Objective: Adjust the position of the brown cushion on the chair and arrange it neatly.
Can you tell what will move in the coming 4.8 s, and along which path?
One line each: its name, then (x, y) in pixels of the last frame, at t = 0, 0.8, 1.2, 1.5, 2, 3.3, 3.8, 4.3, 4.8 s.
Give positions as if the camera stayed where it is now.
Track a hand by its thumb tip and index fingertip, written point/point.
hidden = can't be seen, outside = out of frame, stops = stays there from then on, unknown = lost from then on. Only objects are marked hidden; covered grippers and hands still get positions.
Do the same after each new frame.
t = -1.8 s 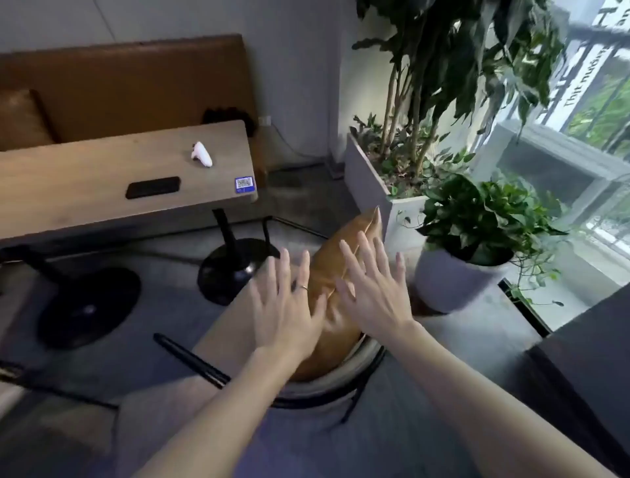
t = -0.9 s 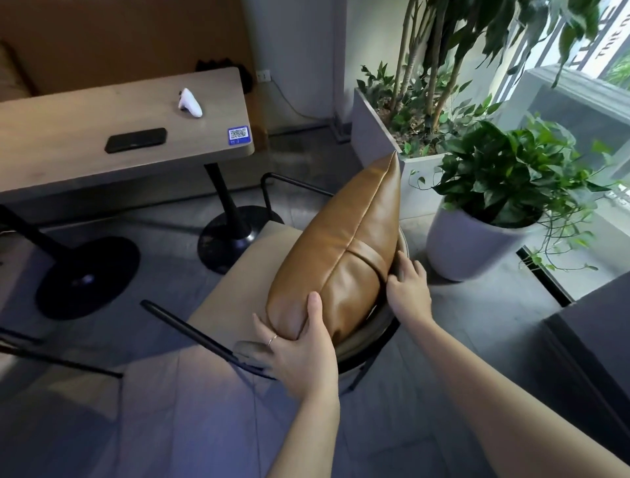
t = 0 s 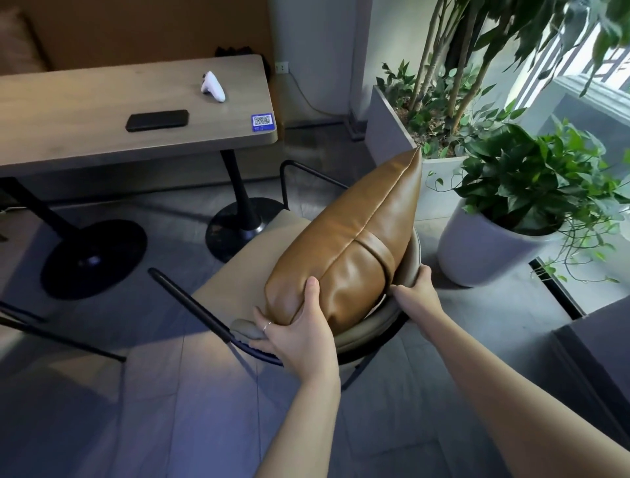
brown leather cushion: (346, 244) (256, 242) (232, 234) (219, 228) (219, 222) (157, 230) (157, 230) (155, 229) (158, 233)
beige chair with black metal frame: (290, 294) (240, 306) (220, 295) (207, 286) (203, 283) (205, 287) stops
left hand: (314, 275)/(258, 303) (157, 251)/(128, 260) (117, 230)/(100, 235) (93, 212)/(75, 215) (191, 257)/(171, 189) (249, 216)/(229, 173) (243, 220)/(228, 179) (244, 217)/(228, 175) (244, 225)/(225, 179)
right hand: (389, 291)/(406, 275) (269, 294)/(310, 285) (218, 286)/(257, 290) (184, 278)/(228, 283) (195, 264)/(245, 259) (231, 250)/(277, 234) (223, 255)/(257, 272) (225, 249)/(260, 267) (228, 250)/(241, 288)

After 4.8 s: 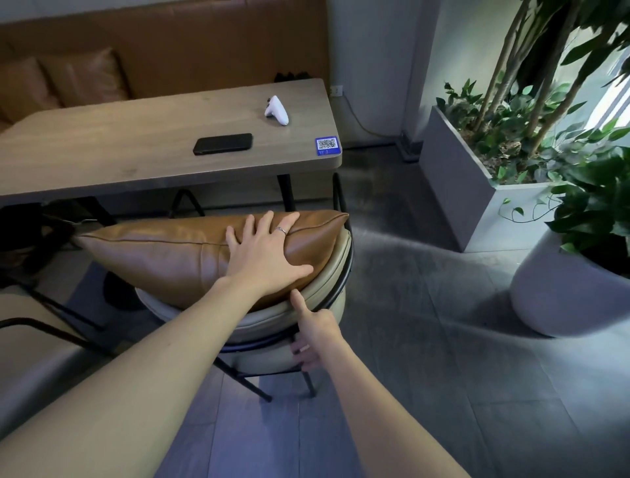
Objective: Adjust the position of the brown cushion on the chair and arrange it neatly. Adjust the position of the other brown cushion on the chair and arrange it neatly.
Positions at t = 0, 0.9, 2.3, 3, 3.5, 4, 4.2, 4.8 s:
brown leather cushion: (212, 254) (73, 321) stops
beige chair with black metal frame: (251, 317) (262, 293) stops
beige chair with black metal frame: (34, 350) (34, 350) (34, 350) (34, 350) outside outside outside outside
left hand: (313, 262)/(294, 208) outside outside outside outside outside outside outside
right hand: (292, 288)/(301, 331) outside outside outside outside outside outside outside/(14, 312)

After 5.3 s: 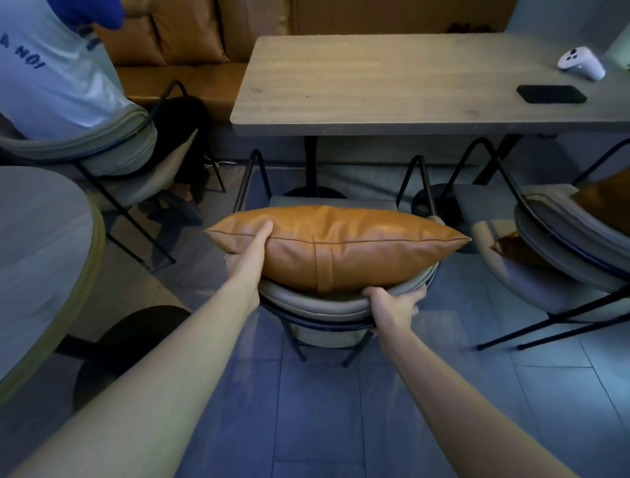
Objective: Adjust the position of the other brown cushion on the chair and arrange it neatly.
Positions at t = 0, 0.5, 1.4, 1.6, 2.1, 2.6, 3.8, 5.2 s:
brown leather cushion: (335, 246) (328, 243) (313, 229) (310, 231) (312, 225) (310, 226) (312, 225) (314, 222)
beige chair with black metal frame: (335, 296) (335, 294) (335, 283) (335, 285) (343, 284) (338, 284) (340, 283) (342, 280)
left hand: (273, 214)/(234, 248) (257, 228)/(238, 252) (243, 213)/(231, 236) (244, 213)/(230, 235) (239, 212)/(229, 221) (243, 222)/(233, 228) (242, 219)/(236, 225) (245, 216)/(242, 226)
right hand: (363, 288)/(417, 282) (355, 286)/(406, 272) (336, 270)/(380, 266) (333, 268)/(385, 271) (277, 267)/(327, 290) (258, 299)/(267, 292) (241, 271)/(249, 258) (251, 271)/(259, 257)

